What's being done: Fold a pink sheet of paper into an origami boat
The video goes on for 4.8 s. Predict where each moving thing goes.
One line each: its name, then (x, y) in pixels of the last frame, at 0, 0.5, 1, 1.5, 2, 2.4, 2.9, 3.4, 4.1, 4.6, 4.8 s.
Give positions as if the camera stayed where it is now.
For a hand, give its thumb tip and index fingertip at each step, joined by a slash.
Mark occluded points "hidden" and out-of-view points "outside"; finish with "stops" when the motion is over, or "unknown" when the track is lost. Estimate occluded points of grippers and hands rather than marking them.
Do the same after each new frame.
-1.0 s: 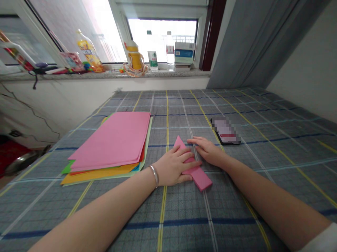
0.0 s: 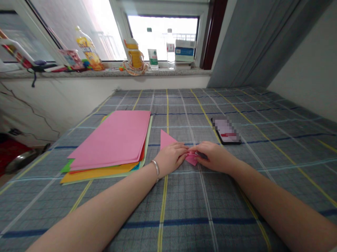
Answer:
left hand: (187, 155)/(190, 153) (184, 151)/(185, 151) (185, 154)/(186, 157) (190, 157)/(187, 157) (189, 158)/(190, 156) (188, 159)/(191, 156) (189, 158)/(189, 155) (189, 160)/(190, 159) (188, 162)/(194, 161) (183, 162)/(185, 163) (183, 160)/(181, 163)
right hand: (196, 158)/(189, 153) (202, 160)/(192, 160) (191, 156)/(191, 156) (191, 154)/(194, 153) (193, 153)/(197, 154) (195, 155)/(197, 155) (192, 155)/(193, 146) (200, 157)/(193, 150) (194, 156)/(194, 153) (204, 157)/(196, 153) (201, 154)/(195, 153)

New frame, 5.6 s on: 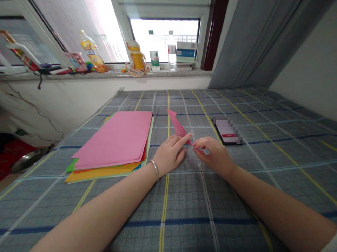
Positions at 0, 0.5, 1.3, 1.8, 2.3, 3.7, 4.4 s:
folded pink origami paper: (182, 133) (198, 141) (196, 141) stops
left hand: (184, 150)/(191, 136) (187, 156)/(193, 147) (184, 158)/(190, 152) (189, 158)/(189, 152) (187, 159)/(189, 151) (183, 161)/(183, 164) (177, 159)/(179, 163)
right hand: (196, 150)/(195, 150) (190, 163)/(189, 163) (188, 157)/(191, 156) (189, 155)/(192, 156) (193, 153)/(192, 152) (197, 155)/(193, 139) (204, 151)/(200, 135)

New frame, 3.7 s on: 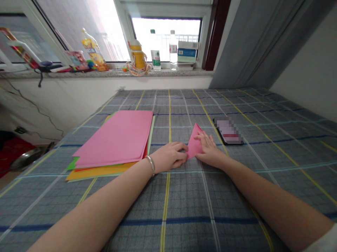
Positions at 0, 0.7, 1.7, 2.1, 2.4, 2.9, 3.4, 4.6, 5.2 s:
left hand: (184, 161)/(184, 163) (178, 159)/(180, 162) (193, 155)/(193, 134) (197, 153)/(193, 131) (198, 150)/(192, 127) (196, 147)/(188, 125) (192, 146)/(186, 123) (187, 140)/(189, 130) (184, 138)/(187, 139)
right hand: (198, 155)/(194, 139) (205, 151)/(201, 135) (196, 142)/(202, 125) (193, 145)/(199, 125) (194, 143)/(197, 124) (193, 142)/(190, 131) (195, 141)/(193, 130) (199, 138)/(203, 140) (198, 141)/(199, 136)

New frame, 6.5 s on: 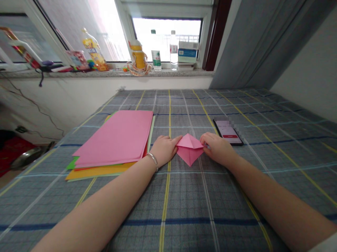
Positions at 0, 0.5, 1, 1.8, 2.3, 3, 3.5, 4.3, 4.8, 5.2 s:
left hand: (177, 146)/(181, 137) (176, 146)/(181, 137) (178, 149)/(184, 139) (191, 167)/(191, 145) (191, 158)/(191, 145) (190, 161)/(188, 144) (189, 144)/(189, 135) (184, 153)/(184, 140) (185, 156)/(178, 148) (179, 147)/(174, 146)
right hand: (205, 146)/(203, 146) (201, 148)/(198, 148) (200, 153)/(196, 152) (203, 156)/(192, 151) (197, 153)/(189, 145) (192, 147)/(189, 136) (192, 147)/(189, 135) (199, 154)/(194, 141) (203, 157)/(202, 148) (205, 149)/(207, 152)

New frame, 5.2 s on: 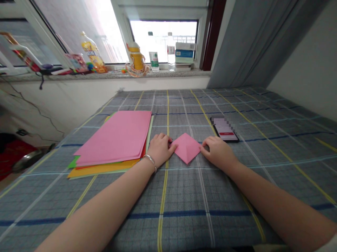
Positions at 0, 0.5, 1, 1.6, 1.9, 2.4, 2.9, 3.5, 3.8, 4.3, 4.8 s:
folded pink origami paper: (186, 148) (182, 131) (185, 133) (185, 136) (183, 139) (181, 145) (186, 136) (187, 146) (187, 149) (188, 152) (188, 153)
left hand: (177, 145)/(171, 144) (170, 132)/(171, 136) unknown
right hand: (202, 146)/(204, 149) (195, 139)/(192, 144) (192, 141)/(194, 148) (191, 144)/(195, 148) (189, 147)/(193, 150) (191, 145)/(195, 152) (195, 140)/(197, 148) (199, 140)/(202, 146) (200, 142)/(207, 152) (199, 152)/(195, 147) (194, 166)/(190, 164)

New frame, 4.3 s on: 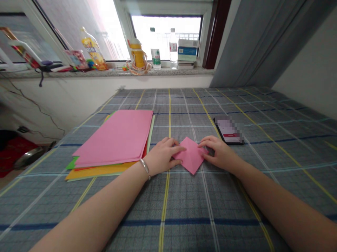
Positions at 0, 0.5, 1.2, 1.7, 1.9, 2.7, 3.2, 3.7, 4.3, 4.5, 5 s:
left hand: (183, 162)/(186, 150) (187, 169)/(191, 163) (186, 158)/(183, 159) (188, 159)/(187, 157) (190, 159)/(186, 161) (190, 158)/(189, 158) (190, 158)/(188, 159) (187, 163)/(184, 163) (176, 155)/(172, 159) (174, 156)/(170, 161) (170, 155)/(167, 160)
right hand: (202, 155)/(198, 149) (198, 170)/(193, 167) (197, 157)/(196, 158) (199, 159)/(200, 160) (199, 158)/(201, 161) (205, 158)/(207, 159) (214, 158)/(215, 159) (195, 160)/(199, 164) (195, 149)/(201, 156) stops

